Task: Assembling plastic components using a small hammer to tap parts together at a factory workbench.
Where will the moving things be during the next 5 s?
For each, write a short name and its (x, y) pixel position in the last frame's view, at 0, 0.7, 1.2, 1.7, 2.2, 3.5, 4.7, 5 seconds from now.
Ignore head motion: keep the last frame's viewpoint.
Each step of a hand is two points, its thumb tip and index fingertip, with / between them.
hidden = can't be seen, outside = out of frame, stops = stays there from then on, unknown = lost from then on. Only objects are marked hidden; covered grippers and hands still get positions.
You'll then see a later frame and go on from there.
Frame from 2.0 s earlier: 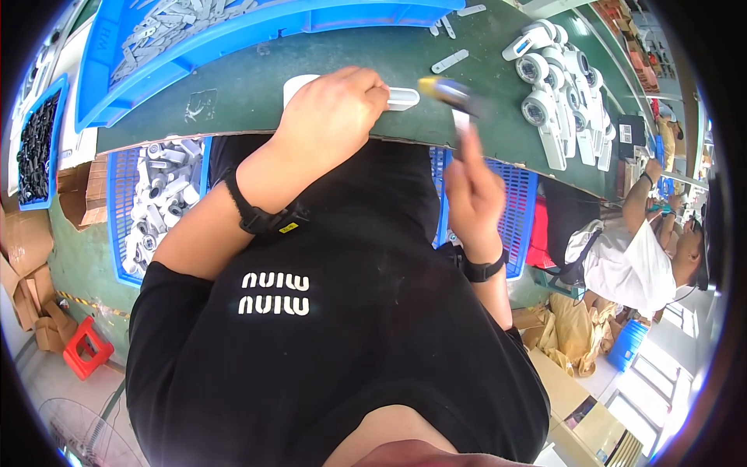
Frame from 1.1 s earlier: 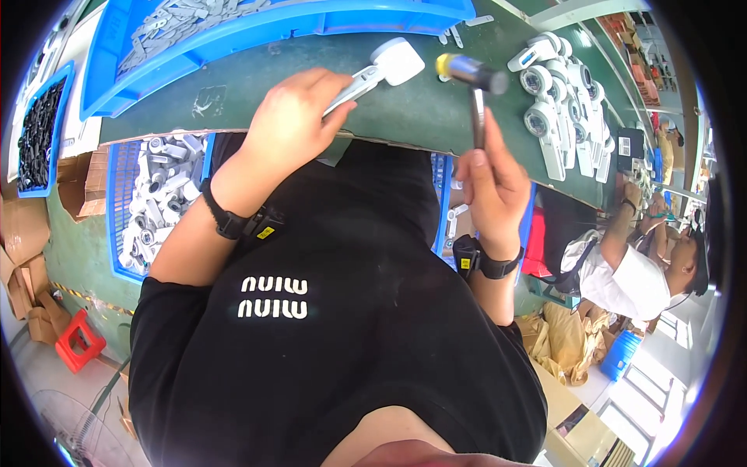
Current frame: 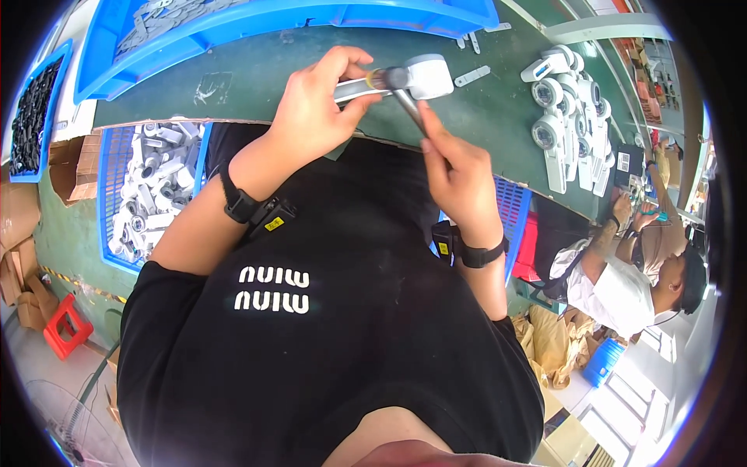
small hammer with yellow and black tips: (407, 103) (440, 102) (508, 102) (441, 103) (464, 107) (486, 90) (500, 92) (508, 82)
white handheld fan body: hidden hidden hidden hidden hidden (420, 75) (392, 89) (396, 93)
gray plastic cover strip: hidden hidden hidden hidden hidden hidden (403, 17) (423, 97)
left hand: (375, 95)/(367, 61) (375, 96)/(372, 82) (378, 95)/(375, 82) (377, 96)/(361, 73) (379, 97)/(359, 69) (442, 94)/(468, 72) (367, 4)/outside (398, 94)/(395, 84)
right hand: (434, 143)/(433, 103) (451, 148)/(452, 113) (468, 144)/(486, 106) (449, 154)/(455, 115) (451, 154)/(462, 116) (474, 125)/(480, 91) (463, 123)/(465, 93) (460, 106)/(450, 87)

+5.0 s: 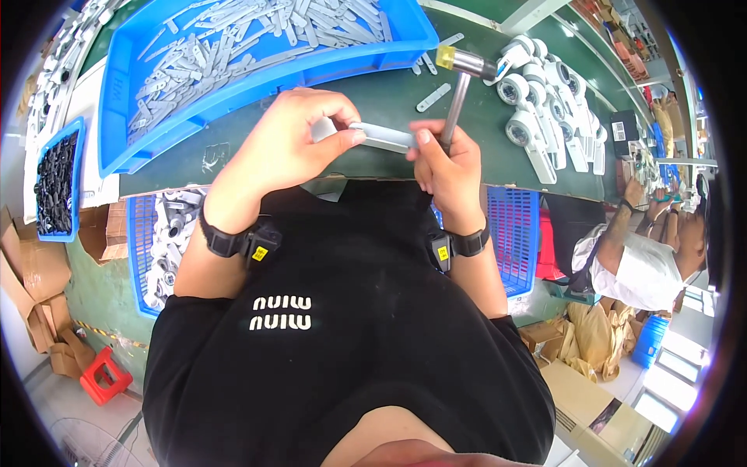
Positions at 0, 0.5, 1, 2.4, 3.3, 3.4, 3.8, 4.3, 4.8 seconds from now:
small hammer with yellow and black tips: (458, 96) (435, 96) (426, 104) (478, 139) (443, 150) (487, 160) (456, 153) (436, 132) (454, 125)
white handheld fan body: (360, 137) (361, 133) (367, 133) (365, 131) (363, 130) (365, 131) (369, 123) stops
gray plastic cover strip: (382, 134) (385, 132) (388, 135) (397, 139) (396, 137) (397, 140) (349, 124) stops
left hand: (357, 138)/(352, 130) (371, 144)/(364, 119) (374, 143)/(361, 131) (374, 141)/(378, 137) (378, 142)/(379, 134) (375, 143)/(380, 133) (336, 141)/(356, 131) (335, 134)/(339, 123) (339, 133)/(341, 124)
right hand: (418, 132)/(409, 117) (414, 128)/(418, 135) (411, 132)/(417, 136) (467, 179)/(473, 144) (454, 193)/(454, 161) (464, 196)/(467, 163) (455, 193)/(452, 161) (435, 179)/(434, 142) (437, 188)/(437, 153)

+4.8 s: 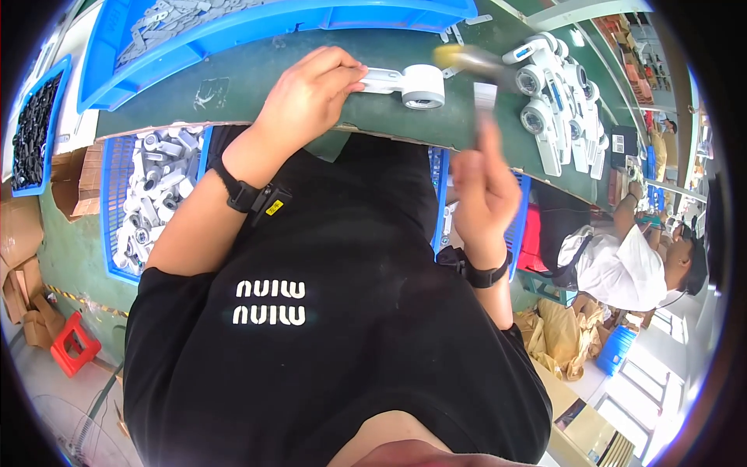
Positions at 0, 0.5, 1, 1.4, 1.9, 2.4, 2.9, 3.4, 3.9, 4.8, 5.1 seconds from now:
small hammer with yellow and black tips: (484, 96) (440, 97) (485, 90) (502, 90) (407, 94) (471, 105) (401, 82) (549, 104) (577, 167) (460, 60) (459, 72)
white handheld fan body: (391, 82) (392, 81) (389, 82) (391, 83) (384, 80) (388, 81) (380, 81) (381, 83) (526, 143) (535, 100) (535, 100)
white handheld fan body: hidden hidden hidden hidden hidden hidden hidden hidden (164, 194) (360, 99) (360, 99)
gray plastic cover strip: (373, 76) (375, 76) (372, 76) (375, 76) (350, 76) (359, 76) (349, 77) (353, 82) hidden hidden hidden
left hand: (357, 83)/(363, 73) (361, 82)/(363, 73) (359, 84)/(362, 75) (359, 84)/(362, 74) (356, 85)/(355, 60) (356, 87)/(354, 69) (355, 88)/(348, 47) (347, 91)/(349, 77) (142, 182)/(145, 184) outside outside
right hand: (457, 156)/(461, 120) (464, 135)/(470, 101) (455, 149)/(462, 112) (458, 146)/(469, 111) (433, 138)/(433, 98) (442, 146)/(454, 105) (417, 137)/(416, 99) (523, 133)/(551, 120) (538, 166)/(549, 158) (438, 100)/(435, 80) (435, 105)/(432, 86)

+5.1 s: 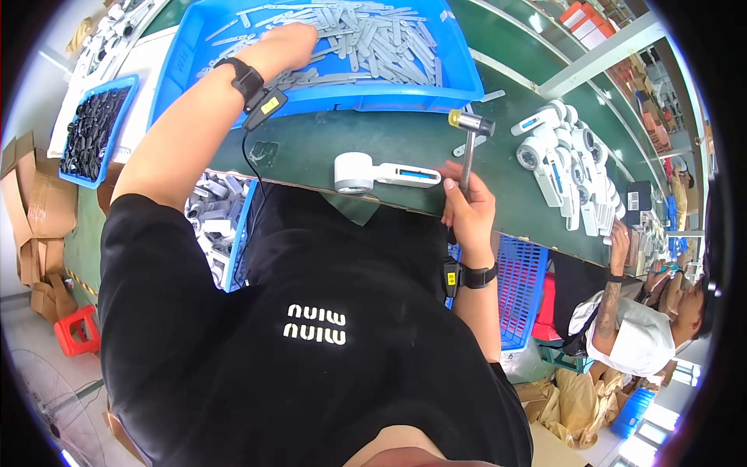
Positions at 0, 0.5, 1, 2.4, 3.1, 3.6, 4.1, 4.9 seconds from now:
small hammer with yellow and black tips: (469, 149) (496, 167) (496, 149) (447, 142) (452, 141) (473, 207) (455, 201) (444, 188)
white handheld fan body: (384, 174) (384, 174) (392, 173) (388, 169) (386, 169) (386, 170) (386, 168) (391, 147)
gray plastic cover strip: hidden (349, 50) (418, 178) (411, 173) (424, 175) (423, 174) (420, 173) (375, 159)
left hand: (300, 49)/(300, 48) (322, 67)/(313, 61) (389, 184)/(395, 172) (398, 181)/(394, 172) (402, 183)/(401, 179) (401, 178)/(401, 176) (407, 181)/(405, 173) (368, 172)/(368, 158)
right hand: (447, 180)/(446, 163) (455, 184)/(458, 172) (447, 176)/(445, 161) (430, 174)/(430, 177) (445, 184)/(448, 167) (472, 240)/(478, 208) (469, 236)/(471, 205) (448, 229)/(453, 195)

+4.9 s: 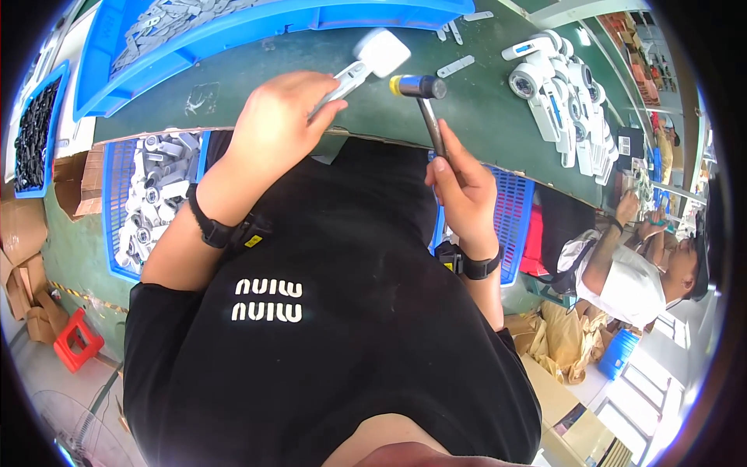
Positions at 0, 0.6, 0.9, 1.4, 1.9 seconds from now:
small hammer with yellow and black tips: (427, 114) (432, 84) (383, 95) (496, 103) (412, 90)
left hand: (331, 102)/(330, 84) (344, 92)/(329, 59) (344, 92)/(328, 56) (347, 91)/(341, 64) (346, 92)/(344, 77)
right hand: (435, 163)/(438, 123) (433, 146)/(438, 97) (415, 140)/(404, 97) (446, 148)/(455, 105) (437, 134)/(441, 94)

